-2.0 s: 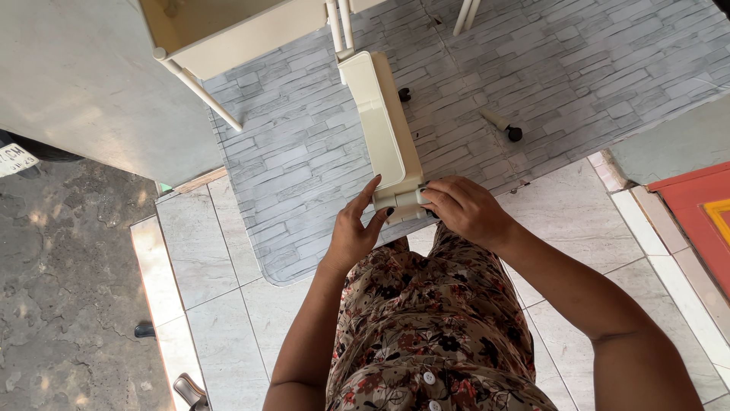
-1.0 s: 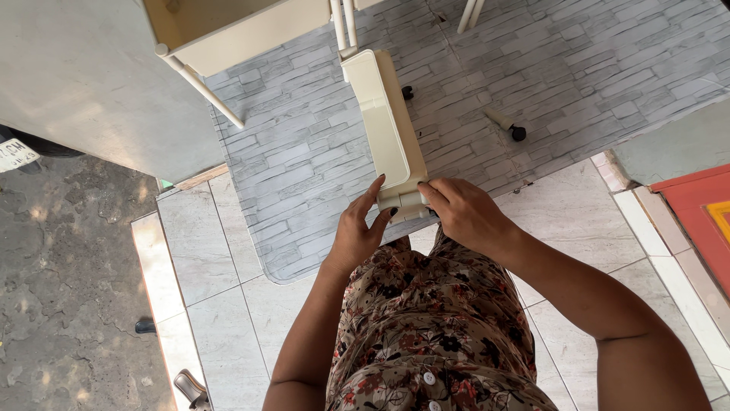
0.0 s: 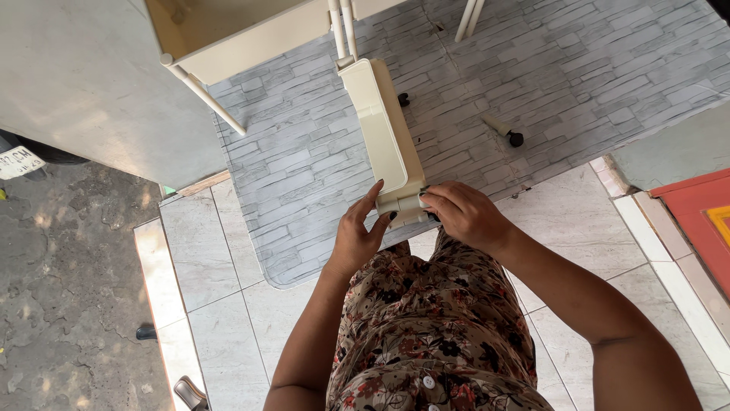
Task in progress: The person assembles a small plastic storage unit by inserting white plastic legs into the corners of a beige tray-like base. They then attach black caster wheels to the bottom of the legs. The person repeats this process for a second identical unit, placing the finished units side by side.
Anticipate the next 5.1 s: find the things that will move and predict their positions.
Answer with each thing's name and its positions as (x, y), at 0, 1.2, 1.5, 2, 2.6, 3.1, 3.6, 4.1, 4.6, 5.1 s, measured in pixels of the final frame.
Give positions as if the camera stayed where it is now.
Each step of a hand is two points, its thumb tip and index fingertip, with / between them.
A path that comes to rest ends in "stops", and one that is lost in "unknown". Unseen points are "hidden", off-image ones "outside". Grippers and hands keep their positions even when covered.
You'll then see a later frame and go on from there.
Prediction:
beige plastic tray base: (384, 139) (387, 137) (401, 142) (395, 129) (394, 144) (398, 146) (397, 149) (392, 148) stops
black caster wheel with white stem: (429, 201) (442, 194) (458, 170) (401, 64) stops
black caster wheel with white stem: hidden hidden hidden (456, 187) (440, 171) (443, 171) (442, 175) (439, 172) stops
left hand: (391, 216)/(381, 180) (393, 226)/(393, 211) (400, 231)/(402, 221) (393, 198)/(397, 195) (373, 167)/(383, 169) (384, 180)/(397, 174) (384, 182)/(394, 171) (387, 190)/(394, 174) stops
right hand: (429, 203)/(425, 194) (433, 200)/(429, 182) (442, 169)/(441, 150) (459, 160)/(453, 134) (445, 181)/(424, 162) (449, 177)/(431, 151) (440, 180)/(435, 160) (449, 179)/(430, 153) (446, 182)/(429, 160) (422, 185)/(422, 162)

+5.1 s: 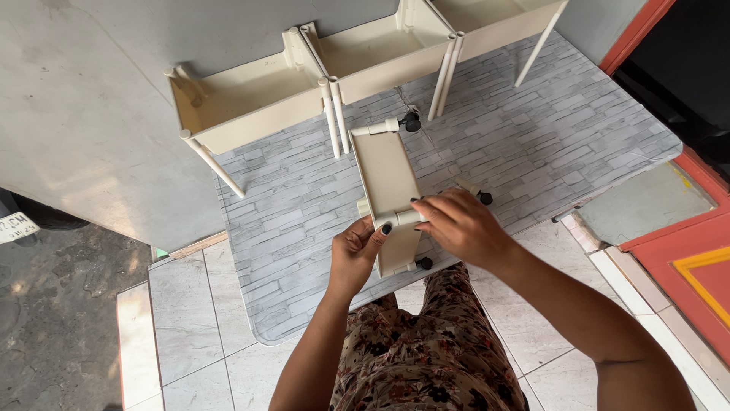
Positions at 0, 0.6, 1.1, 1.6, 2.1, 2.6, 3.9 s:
right hand: (417, 227)/(417, 206) (425, 224)/(422, 207) (426, 229)/(422, 208) (427, 226)/(424, 207) (431, 231)/(426, 203) (429, 227)/(426, 209) (439, 223)/(421, 204)

